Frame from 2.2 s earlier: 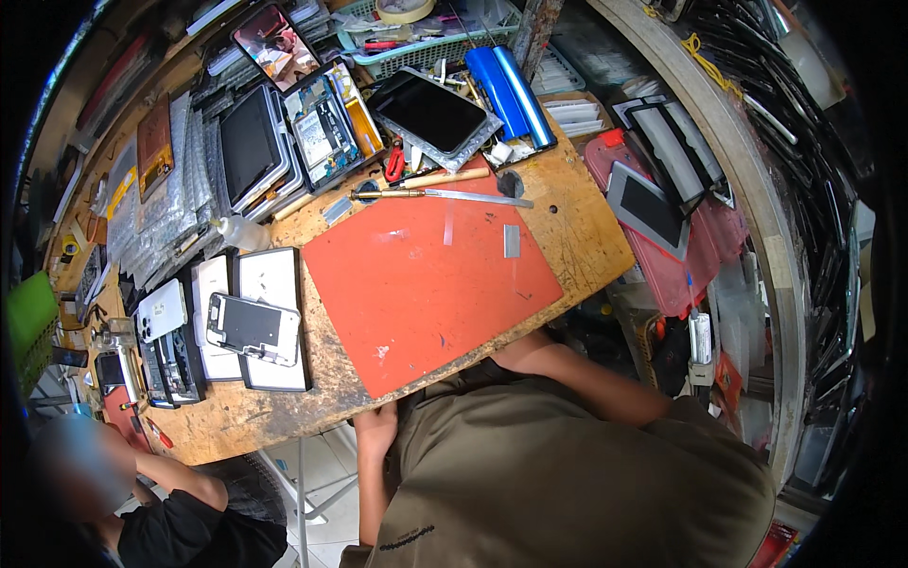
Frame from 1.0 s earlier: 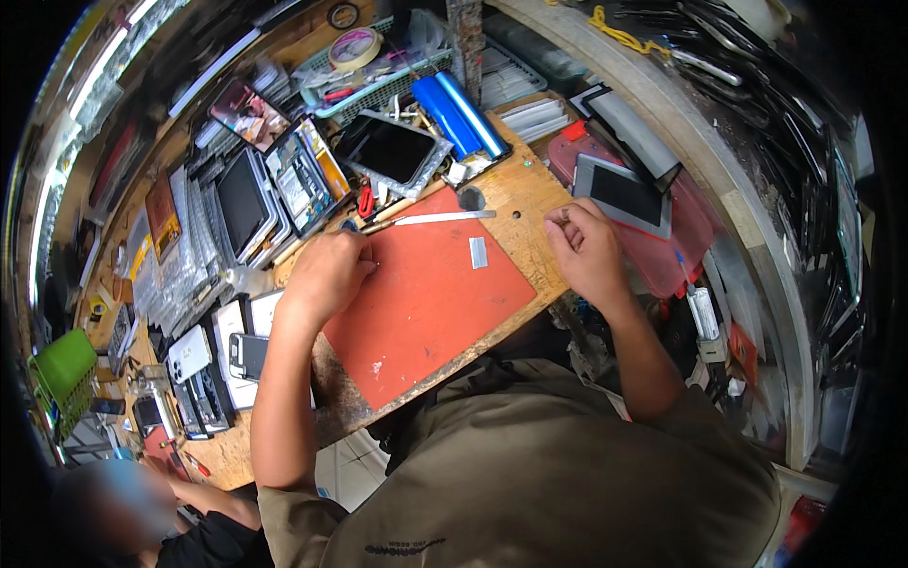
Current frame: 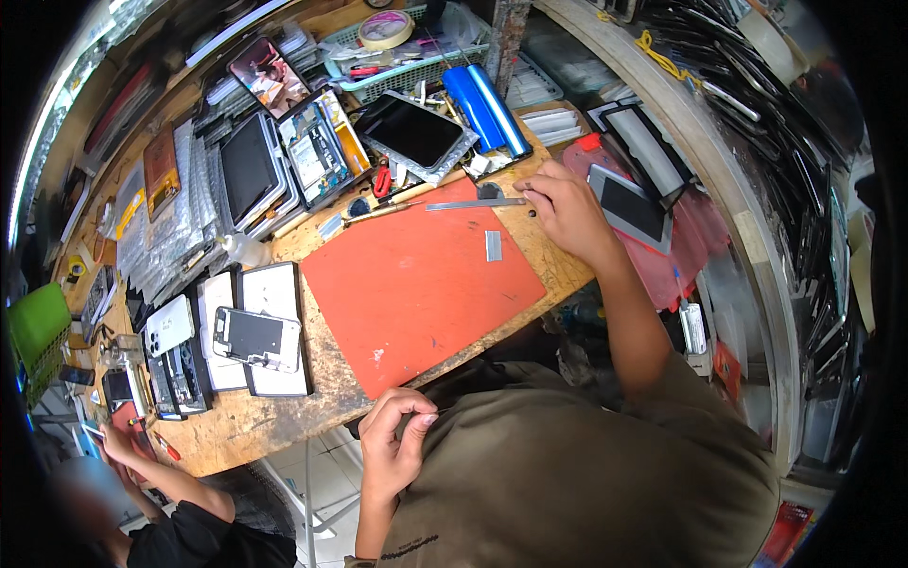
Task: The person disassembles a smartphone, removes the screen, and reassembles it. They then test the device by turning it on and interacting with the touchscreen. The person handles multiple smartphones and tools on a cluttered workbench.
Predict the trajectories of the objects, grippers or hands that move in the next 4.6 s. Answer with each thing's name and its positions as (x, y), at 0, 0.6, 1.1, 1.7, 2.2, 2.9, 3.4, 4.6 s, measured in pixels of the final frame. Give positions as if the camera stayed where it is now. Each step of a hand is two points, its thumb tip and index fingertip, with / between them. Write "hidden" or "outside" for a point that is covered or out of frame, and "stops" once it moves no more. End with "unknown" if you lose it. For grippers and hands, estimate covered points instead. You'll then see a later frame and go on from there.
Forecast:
left hand: (433, 410)/(427, 409) (438, 389)/(431, 387) (428, 372)/(427, 368) (390, 392)/(388, 386) (425, 382)/(424, 379) (246, 390)/(243, 386) (292, 362)/(288, 350) (412, 305)/(406, 294)
right hand: (530, 194)/(523, 186) (512, 218)/(513, 218) (476, 301)/(486, 292) (408, 372)/(396, 357) (405, 353)/(396, 347) (443, 308)/(441, 300) (442, 312)/(439, 302) (456, 293)/(451, 287)

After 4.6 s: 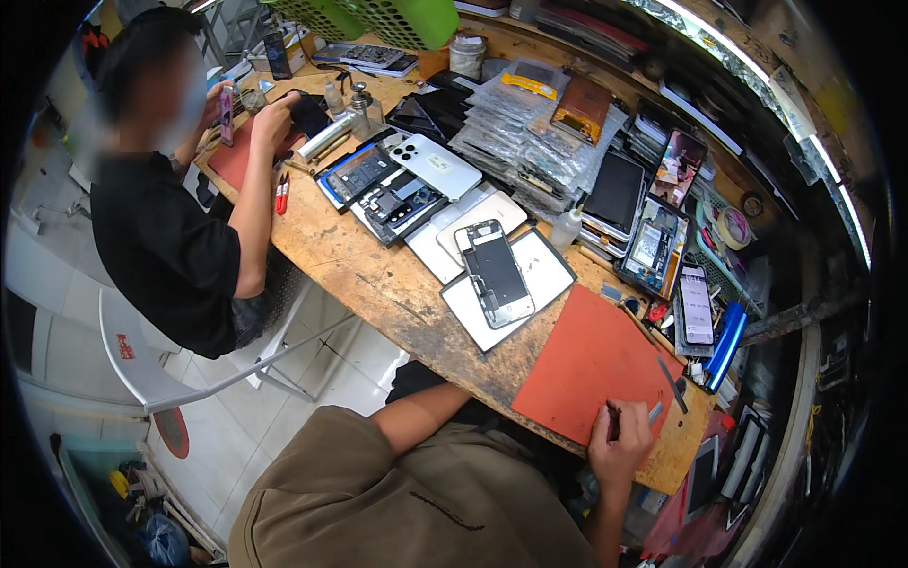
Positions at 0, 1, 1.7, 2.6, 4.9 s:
left hand: (541, 373)/(544, 362) (508, 357)/(511, 344) stops

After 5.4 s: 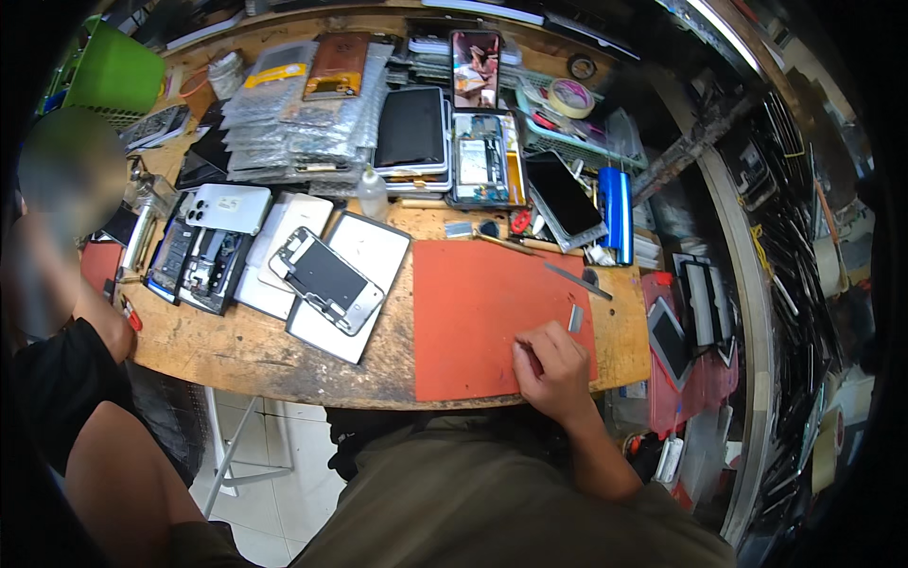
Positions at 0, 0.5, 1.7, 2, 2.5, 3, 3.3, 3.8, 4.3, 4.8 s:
silver-white iPhone body: (228, 207) (228, 207) (228, 207) (228, 207) (249, 212) (125, 240) (126, 227) (140, 227) (108, 223) (121, 230)
black phone screen panel: (203, 158) (203, 158) (217, 190) (228, 189) (227, 178) (98, 220) (103, 214) (119, 214) (129, 212) (132, 205)

